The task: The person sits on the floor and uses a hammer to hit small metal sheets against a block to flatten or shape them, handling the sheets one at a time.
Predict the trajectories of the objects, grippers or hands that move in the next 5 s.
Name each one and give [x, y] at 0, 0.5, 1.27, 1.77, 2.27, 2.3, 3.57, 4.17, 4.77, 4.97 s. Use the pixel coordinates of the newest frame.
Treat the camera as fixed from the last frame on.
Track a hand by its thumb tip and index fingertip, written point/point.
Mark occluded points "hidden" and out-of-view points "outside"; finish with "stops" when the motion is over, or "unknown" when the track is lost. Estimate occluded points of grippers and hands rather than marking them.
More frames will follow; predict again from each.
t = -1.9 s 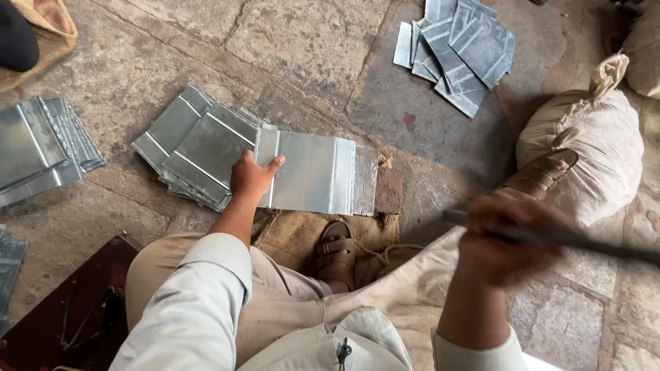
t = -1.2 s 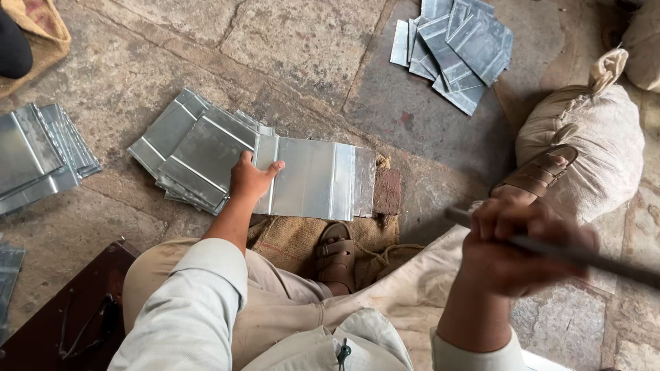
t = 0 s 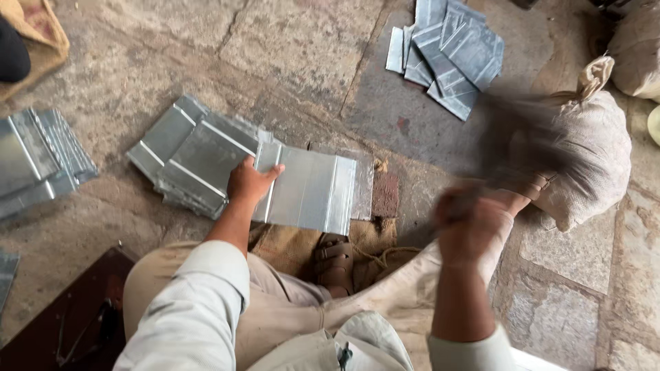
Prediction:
metal hammer: [500, 160] [384, 182] [479, 160] [374, 171] [355, 190] [346, 192] [349, 185] [348, 182] [355, 176] [405, 151]
right hand: [485, 210]/[469, 209] [406, 201]/[384, 213] [467, 207]/[445, 218] [374, 205]/[373, 214] [363, 212]/[361, 224] [363, 210]/[361, 222] [357, 205]/[361, 215] [354, 200]/[359, 211] [360, 196]/[364, 206] [390, 193]/[387, 201]

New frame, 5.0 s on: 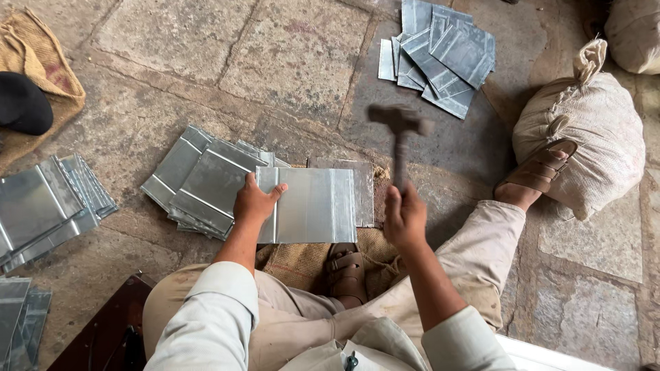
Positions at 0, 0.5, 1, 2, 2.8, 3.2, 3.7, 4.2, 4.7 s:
metal hammer: [399, 149] [374, 185] [350, 208] [383, 216] [384, 228] [380, 225] [387, 231] [388, 231] [406, 199]
creased galvanized metal sheet: [305, 205] [304, 202] [300, 197] [290, 189] [285, 189] [293, 194] [317, 197] [313, 202] [303, 190]
left hand: [288, 187]/[253, 176] [286, 184]/[253, 176] [280, 181]/[249, 174] [267, 175]/[239, 175] [245, 170]/[243, 180] [307, 166]/[302, 139] [382, 189]/[369, 158] [255, 183]/[245, 180] [270, 180]/[257, 185]
right hand: [390, 192]/[389, 201] [376, 219]/[379, 223] [365, 233]/[373, 233] [389, 245]/[396, 248] [384, 243]/[379, 257] [378, 243]/[375, 253] [392, 249]/[384, 253] [390, 234]/[381, 236] [410, 217]/[409, 222]

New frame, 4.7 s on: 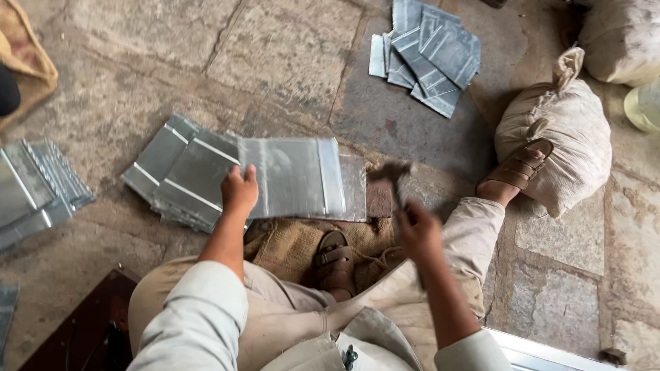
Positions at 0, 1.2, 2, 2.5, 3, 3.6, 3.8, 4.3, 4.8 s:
metal hammer: [397, 194] [348, 212] [385, 171] [361, 203] [389, 230] [404, 226] [359, 191] [341, 209] [456, 244]
left hand: [256, 164]/[241, 168] [265, 163]/[233, 154] [264, 164]/[231, 155] [264, 165]/[231, 155] [266, 168]/[233, 158] [267, 170]/[233, 160] [267, 169]/[233, 156] [268, 171]/[236, 157] [271, 175]/[240, 161]
right hand: [399, 213]/[398, 217] [353, 220]/[351, 217] [389, 200]/[387, 191] [365, 221]/[362, 232] [373, 222]/[375, 209] [375, 227]/[376, 213] [366, 218]/[366, 216] [353, 227]/[358, 215] [400, 231]/[402, 218]

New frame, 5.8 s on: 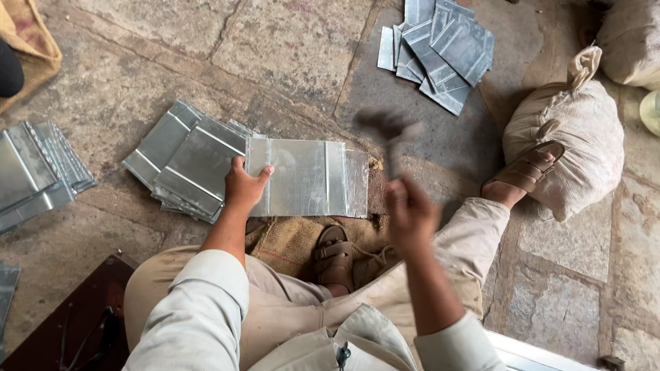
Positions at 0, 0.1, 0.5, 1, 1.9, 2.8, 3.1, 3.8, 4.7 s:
metal hammer: [390, 149] [458, 136] [344, 184] [342, 206] [436, 126] [430, 211] [402, 133] [419, 115] [348, 184]
right hand: [395, 184]/[389, 182] [432, 184]/[422, 184] [355, 208]/[358, 197] [352, 217]/[352, 213] [422, 178]/[413, 170] [382, 212]/[381, 196] [400, 170]/[399, 164] [418, 172]/[419, 156] [366, 202]/[366, 199]

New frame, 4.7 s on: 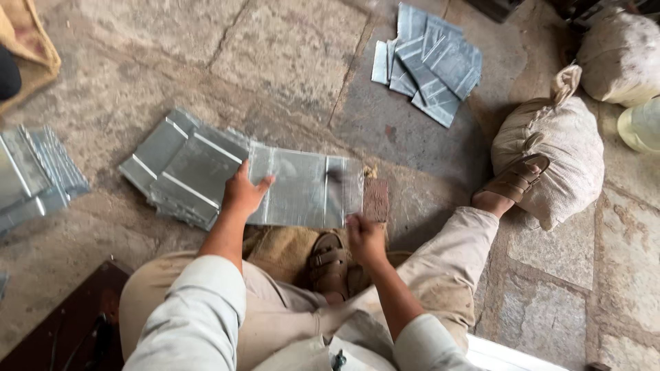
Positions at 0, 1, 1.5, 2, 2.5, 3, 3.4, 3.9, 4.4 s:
metal hammer: [343, 193] [469, 128] [387, 128] [361, 175] [344, 189] [453, 181] [407, 118] [353, 155] [347, 177]
right hand: [361, 210]/[361, 207] [434, 187]/[429, 168] [391, 177]/[392, 165] [364, 195]/[365, 199] [362, 197]/[362, 193] [416, 201]/[402, 189] [405, 166]/[400, 161] [367, 183]/[366, 177] [363, 191]/[360, 189]

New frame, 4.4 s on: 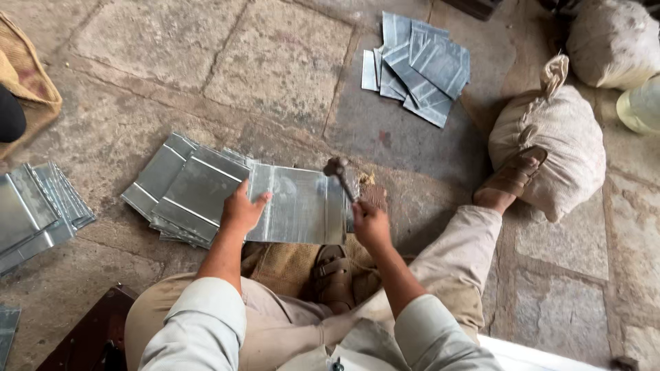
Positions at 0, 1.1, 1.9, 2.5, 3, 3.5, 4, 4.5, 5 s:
metal hammer: [343, 182] [408, 193] [340, 206] [342, 217] [422, 230] [415, 206] [420, 175] [379, 187] [355, 195]
creased galvanized metal sheet: [297, 204] [291, 191] [292, 190] [289, 192] [286, 186] stops
left hand: [270, 191]/[244, 175] [261, 180]/[237, 171] [259, 179]/[236, 171] [258, 179]/[237, 172] [254, 177]/[234, 171] [253, 178]/[234, 171] [247, 173]/[228, 165] [248, 174]/[236, 166] [249, 174]/[234, 164]
right hand: [359, 196]/[357, 193] [390, 217]/[382, 208] [355, 221]/[355, 227] [361, 230]/[362, 222] [406, 236]/[402, 232] [402, 237]/[394, 227] [417, 218]/[412, 216] [380, 219]/[378, 225] [365, 215]/[364, 217]

